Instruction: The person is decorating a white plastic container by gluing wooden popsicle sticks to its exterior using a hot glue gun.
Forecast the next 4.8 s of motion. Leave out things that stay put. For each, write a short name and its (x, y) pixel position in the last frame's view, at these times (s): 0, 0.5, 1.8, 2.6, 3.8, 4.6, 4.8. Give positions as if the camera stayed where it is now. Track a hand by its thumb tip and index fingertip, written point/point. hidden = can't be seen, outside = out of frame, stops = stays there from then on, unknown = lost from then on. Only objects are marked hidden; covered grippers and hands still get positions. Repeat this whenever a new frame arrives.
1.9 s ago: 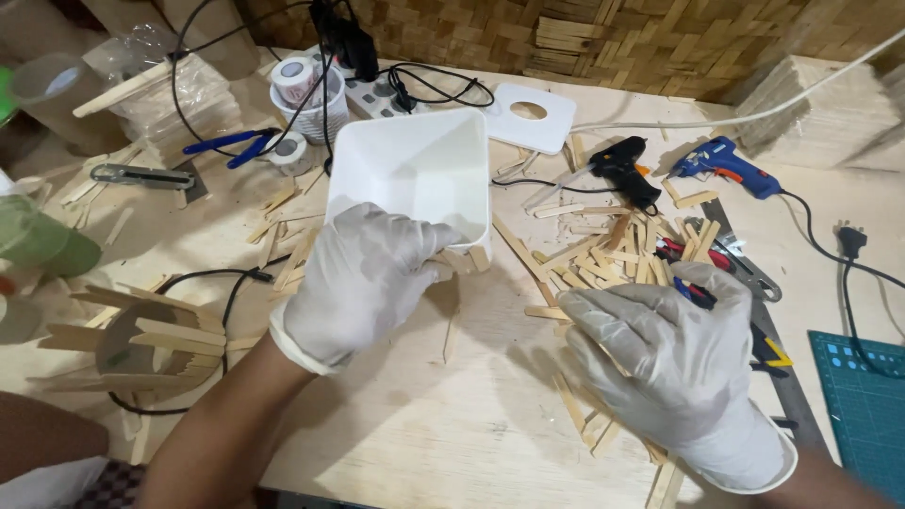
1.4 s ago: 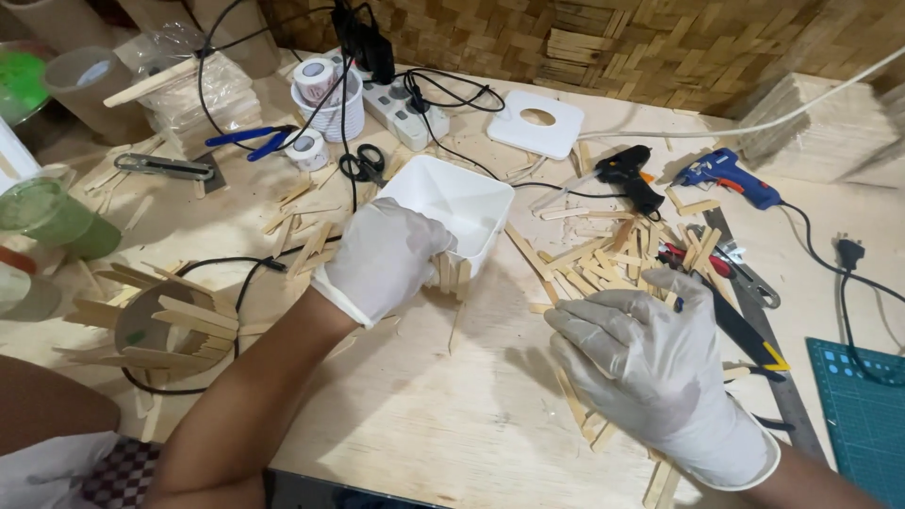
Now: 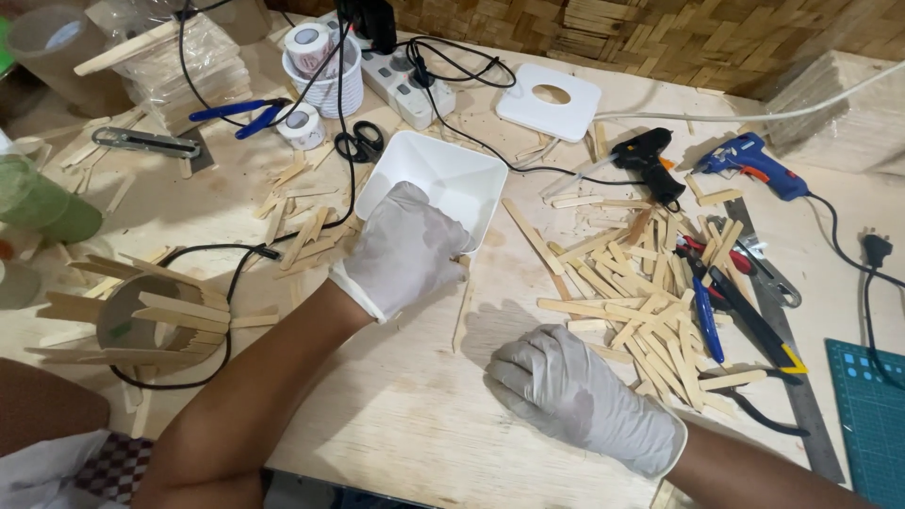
cardboard tube covered with sticks: (151, 320) (151, 320) (151, 320) (156, 310) (165, 185) stops
left hand: (458, 266)/(440, 263) (425, 298)/(427, 224) (233, 383)/(210, 381) (217, 395)/(186, 389) (247, 387)/(222, 369) (292, 234)/(293, 229) (312, 226)/(310, 232)
right hand: (493, 378)/(491, 374) (493, 379)/(493, 373) (374, 382)/(351, 358) (220, 309)/(179, 307) (272, 313)/(304, 332) (551, 356)/(548, 342) (550, 357)/(546, 343)

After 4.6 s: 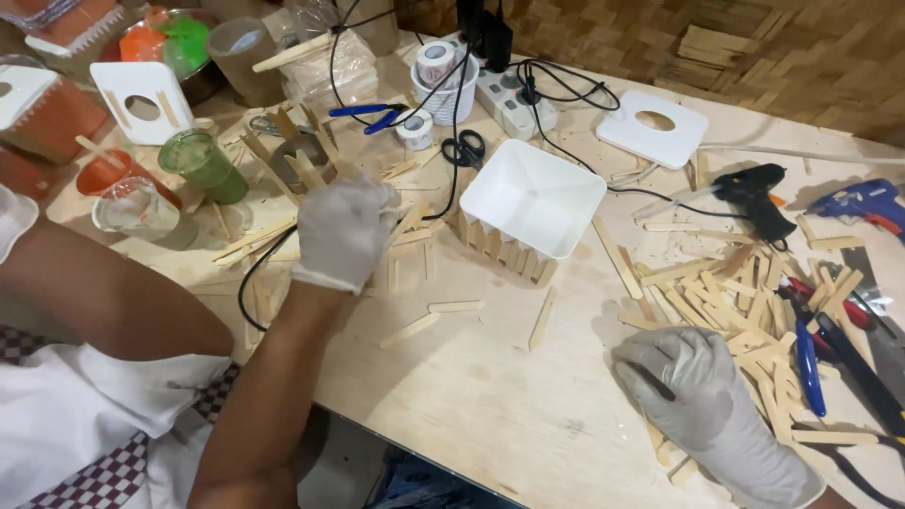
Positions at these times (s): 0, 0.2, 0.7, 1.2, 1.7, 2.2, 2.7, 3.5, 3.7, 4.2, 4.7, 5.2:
short wooden popsicle stick: hidden hidden hidden (429, 256) (420, 240) (647, 331) (626, 328) (626, 321) (629, 315) (620, 290) (607, 287) (609, 285)
black hot glue gun: (754, 194) (754, 194) (754, 194) (754, 194) (754, 194) (754, 194) (754, 194) (750, 191) (752, 202) (735, 251) (682, 322) (675, 328)
left hand: (398, 214)/(398, 210) (412, 211)/(408, 216) (419, 257)/(391, 255) (402, 266)/(391, 264) (421, 255)/(416, 263) (634, 341)/(642, 342) (614, 333)/(622, 331) (621, 333)/(617, 330) (620, 328)/(617, 328) (616, 306)/(605, 312) (605, 300)/(595, 307) (603, 302)/(597, 306)
right hand: (621, 368)/(620, 353) (620, 368)/(617, 354) (615, 363)/(613, 351) (618, 362)/(615, 354) (624, 361)/(623, 355) (622, 367)/(634, 359) (740, 252)/(730, 252) (744, 213)/(784, 203) (756, 237)/(789, 202) (737, 273)/(748, 250) (691, 340)/(686, 307) (685, 341)/(683, 311)

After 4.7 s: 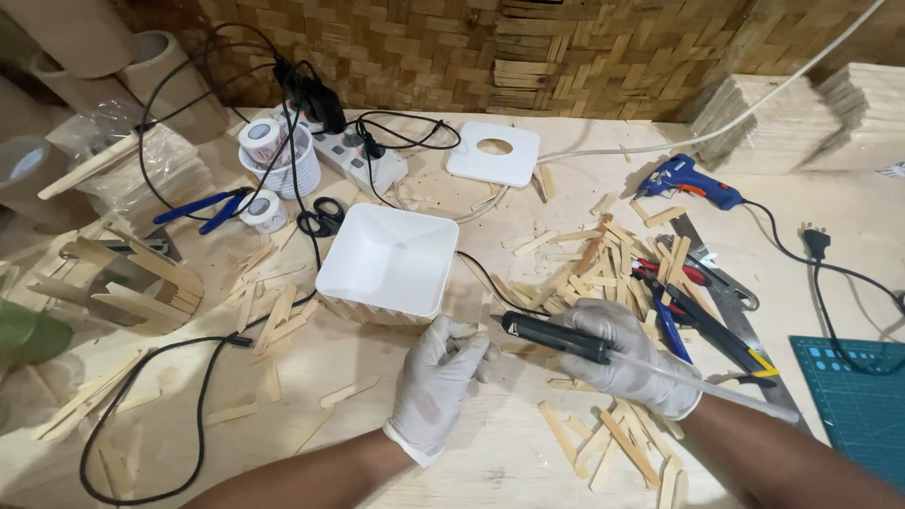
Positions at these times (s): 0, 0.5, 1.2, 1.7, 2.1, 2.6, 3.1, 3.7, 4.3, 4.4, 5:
black hot glue gun: (554, 336) (553, 341) (549, 345) (550, 345) (550, 344) (552, 344) (550, 354) (556, 354) (552, 346) stops

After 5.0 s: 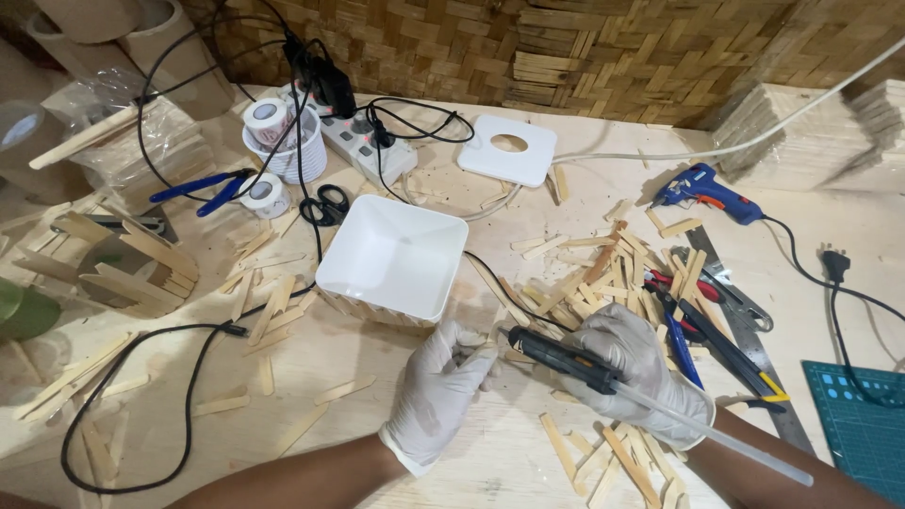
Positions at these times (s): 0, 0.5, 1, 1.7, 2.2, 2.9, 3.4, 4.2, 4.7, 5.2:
black hot glue gun: (561, 358) (561, 356) (560, 355) (560, 355) (558, 352) (556, 351) (556, 353) (556, 352) (559, 346) (612, 268)
left hand: (494, 351)/(487, 361) (494, 351)/(487, 362) (495, 351)/(488, 361) (495, 351)/(487, 359) (492, 351)/(482, 358) (492, 349)/(482, 358) (491, 350)/(482, 321) (492, 348)/(482, 359) stops
right hand: (556, 373)/(568, 350) (559, 373)/(571, 349) (560, 368)/(575, 346) (558, 370)/(573, 348) (559, 370)/(572, 345) (558, 370)/(569, 345) (558, 367)/(571, 351) (559, 370)/(576, 354) (559, 363)/(591, 361) (605, 296)/(608, 300)

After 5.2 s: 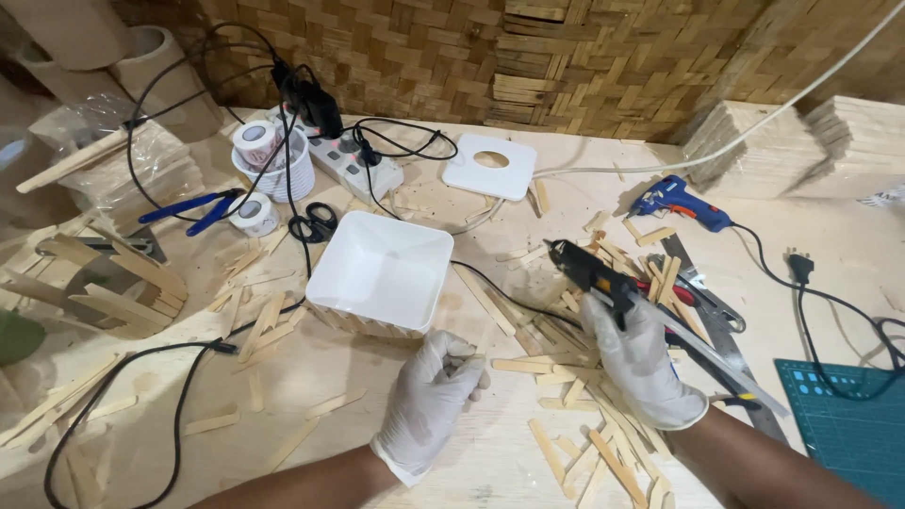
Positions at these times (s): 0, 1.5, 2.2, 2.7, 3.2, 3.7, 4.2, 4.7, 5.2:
white plastic container: (379, 274) (379, 274) (379, 274) (388, 273) (411, 288) (431, 319) (442, 336) stops
short wooden popsicle stick: (478, 349) (490, 350) (518, 324) (506, 331) (510, 316) (485, 363) (481, 378) (478, 380) (474, 384)
black hot glue gun: (590, 276) (581, 212) stops
left hand: (481, 363)/(471, 365) (481, 366)/(485, 373) (517, 425)/(511, 420) (399, 358)/(404, 306) (427, 355)/(432, 323) (461, 391)/(463, 357) (481, 419)/(479, 374) (480, 425)/(479, 371) (479, 423)/(471, 396)
right hand: (585, 302)/(588, 306) (493, 376)/(476, 356) (514, 341)/(505, 329) (498, 346)/(498, 331) (507, 338)/(512, 311) (510, 382)/(519, 366) (503, 416)/(502, 385) (511, 402)/(495, 384) (503, 402)/(494, 388)

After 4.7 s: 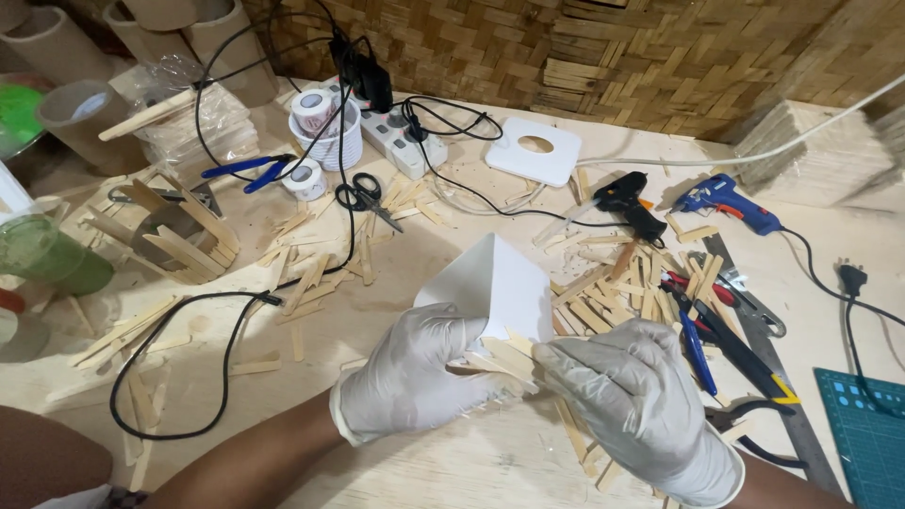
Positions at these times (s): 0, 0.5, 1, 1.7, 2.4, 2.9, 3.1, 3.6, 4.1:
white plastic container: (489, 304) (490, 306) (492, 307) (493, 309) (502, 319) stops
short wooden popsicle stick: (522, 346) (518, 350) (522, 355) (521, 359) (518, 368) stops
left hand: (521, 388)/(525, 337) (521, 386)/(515, 359) (525, 394)/(528, 352) (525, 400)/(528, 359) (518, 402)/(524, 367) (514, 402)/(528, 361) (512, 402)/(527, 359) (520, 410)/(522, 373) (515, 411)/(526, 369)
right hand: (552, 371)/(540, 351) (544, 371)/(540, 354) (552, 362)/(530, 358) (561, 364)/(530, 363) (544, 370)/(526, 374) (552, 376)/(531, 367) (545, 367)/(524, 366) (544, 369)/(525, 378) (559, 373)/(523, 378)

